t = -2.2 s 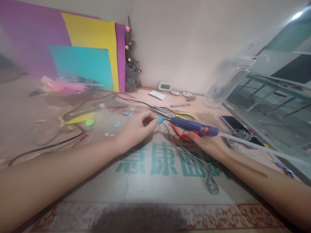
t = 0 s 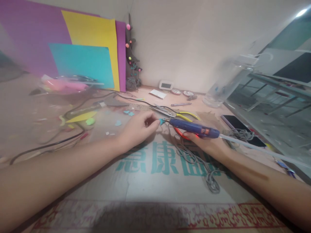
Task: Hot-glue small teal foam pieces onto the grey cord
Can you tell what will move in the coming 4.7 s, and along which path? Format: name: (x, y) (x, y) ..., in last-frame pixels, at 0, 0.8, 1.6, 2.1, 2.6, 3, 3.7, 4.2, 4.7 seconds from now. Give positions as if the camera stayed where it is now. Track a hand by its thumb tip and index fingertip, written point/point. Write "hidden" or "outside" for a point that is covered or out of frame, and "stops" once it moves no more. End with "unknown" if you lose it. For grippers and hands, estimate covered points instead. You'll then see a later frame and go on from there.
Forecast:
blue hot glue gun: (194, 128) (221, 107) (173, 84) (177, 91) stops
small teal foam piece: (162, 122) (162, 122) (163, 122) (162, 118) (162, 116) (166, 120) (166, 122) (166, 121) (164, 131)
left hand: (158, 122)/(155, 127) (159, 122)/(157, 128) (159, 123)/(156, 128) (159, 119)/(156, 125) (160, 117)/(156, 124) (164, 122)/(161, 127) (165, 127)/(161, 133) (166, 127)/(161, 133) (163, 127)/(168, 117)
right hand: (182, 132)/(184, 133) (209, 114)/(196, 116) (174, 91)/(174, 91) (184, 91)/(186, 90) (169, 125)/(164, 123) (168, 124)/(166, 126) (168, 125)/(168, 127) (169, 124)/(167, 125) (165, 132)/(167, 133)

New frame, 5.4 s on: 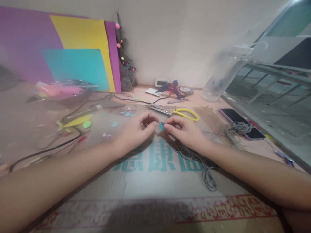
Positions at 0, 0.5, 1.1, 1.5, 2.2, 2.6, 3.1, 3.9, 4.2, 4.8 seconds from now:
left hand: (156, 123)/(158, 124) (158, 125)/(160, 124) (160, 127)/(160, 127) (158, 129)/(157, 133) (159, 126)/(160, 124) (160, 127)/(160, 133) (158, 129)/(157, 134) (157, 134)/(156, 138) (157, 132)/(156, 136) (158, 130)/(156, 133)
right hand: (164, 126)/(165, 130) (165, 124)/(166, 128) (165, 124)/(165, 128) (165, 123)/(164, 125) (165, 123)/(168, 127) (164, 124)/(167, 128) (164, 127)/(164, 123) (164, 128)/(164, 128) (167, 122)/(166, 118) (172, 114)/(175, 117)

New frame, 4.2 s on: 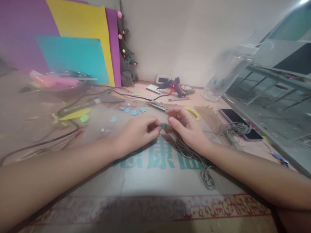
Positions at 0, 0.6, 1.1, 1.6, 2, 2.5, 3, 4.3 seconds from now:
left hand: (158, 129)/(156, 134) (158, 127)/(157, 130) (158, 126)/(157, 130) (159, 127)/(157, 131) (158, 127)/(158, 131) (157, 126)/(156, 129) (158, 127)/(156, 131) (163, 126)/(157, 130)
right hand: (168, 120)/(168, 115) (174, 111)/(176, 114) (191, 94)/(191, 102) (195, 99)/(200, 99) (169, 115)/(171, 122) (164, 125)/(163, 123) (164, 125)/(165, 124) (165, 122)/(168, 124)

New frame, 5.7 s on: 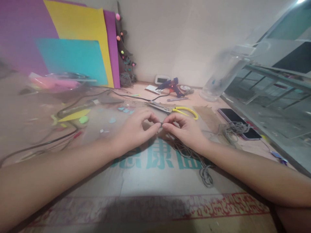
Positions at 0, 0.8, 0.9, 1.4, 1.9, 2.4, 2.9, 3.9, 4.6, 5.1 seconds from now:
left hand: (159, 124)/(156, 127) (159, 124)/(156, 127) (159, 123)/(157, 126) (157, 119)/(157, 124) (160, 124)/(157, 126) (160, 124)/(156, 123) (158, 124)/(157, 125) (152, 116)/(153, 117) (155, 114)/(154, 121) (154, 117)/(157, 115)
right hand: (162, 125)/(164, 126) (162, 125)/(163, 127) (162, 125)/(163, 126) (164, 121)/(166, 124) (164, 122)/(165, 125) (162, 124)/(166, 127) (161, 127)/(164, 129) (165, 119)/(167, 124) stops

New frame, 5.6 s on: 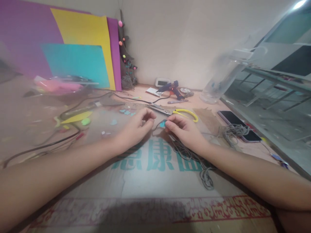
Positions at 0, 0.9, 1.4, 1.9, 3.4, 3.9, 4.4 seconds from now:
small teal foam piece: (163, 125) (178, 128) (167, 127) (165, 123) (164, 124) (161, 121) (164, 124)
left hand: (152, 121)/(154, 120) (154, 122)/(156, 125) (163, 127)/(161, 132) (162, 129)/(160, 131) (160, 129)/(157, 131) (158, 125)/(155, 128) (161, 124)/(159, 130)
right hand: (165, 123)/(167, 127) (183, 126)/(177, 129) (168, 123)/(169, 128) (164, 125)/(166, 126) (162, 129)/(163, 126) (164, 125)/(160, 119) (165, 123)/(168, 128)

